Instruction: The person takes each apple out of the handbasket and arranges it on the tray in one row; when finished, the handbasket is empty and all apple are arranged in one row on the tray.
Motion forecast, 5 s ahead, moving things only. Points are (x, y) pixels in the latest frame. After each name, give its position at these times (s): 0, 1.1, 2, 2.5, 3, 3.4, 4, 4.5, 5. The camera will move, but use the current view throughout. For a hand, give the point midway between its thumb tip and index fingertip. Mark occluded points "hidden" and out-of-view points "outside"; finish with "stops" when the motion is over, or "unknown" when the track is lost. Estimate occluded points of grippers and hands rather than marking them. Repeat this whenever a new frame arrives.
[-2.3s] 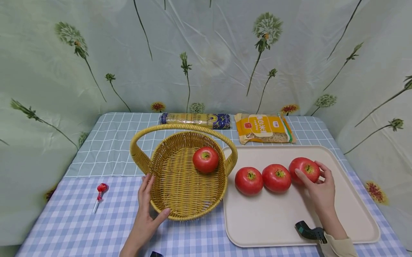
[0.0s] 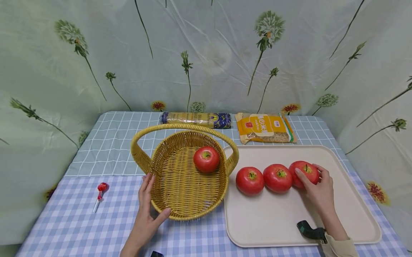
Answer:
red apple: (207, 160) (207, 160) (207, 160) (207, 160) (205, 159) (204, 159) (201, 161) (197, 163) (196, 164)
right hand: (308, 170) (274, 174) (203, 178) (193, 154) (196, 151) (198, 153) (193, 158) (190, 161) (189, 161)

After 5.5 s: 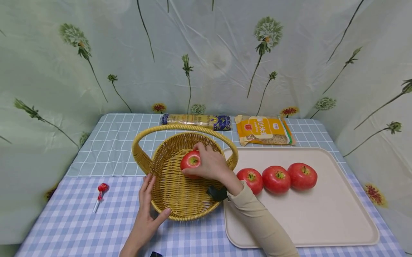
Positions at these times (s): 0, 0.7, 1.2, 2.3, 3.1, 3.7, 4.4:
red apple: (193, 163) (191, 163) (193, 171) (235, 186) (283, 170) (316, 163) (333, 160)
right hand: (186, 161) (183, 161) (184, 170) (230, 186) (286, 168) (320, 159) (339, 155)

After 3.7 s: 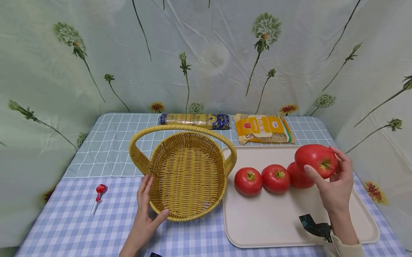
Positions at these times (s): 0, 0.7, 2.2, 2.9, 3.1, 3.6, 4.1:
red apple: (316, 161) (333, 158) (330, 169) (327, 171) stops
right hand: (320, 157) (339, 154) (334, 162) (331, 163) stops

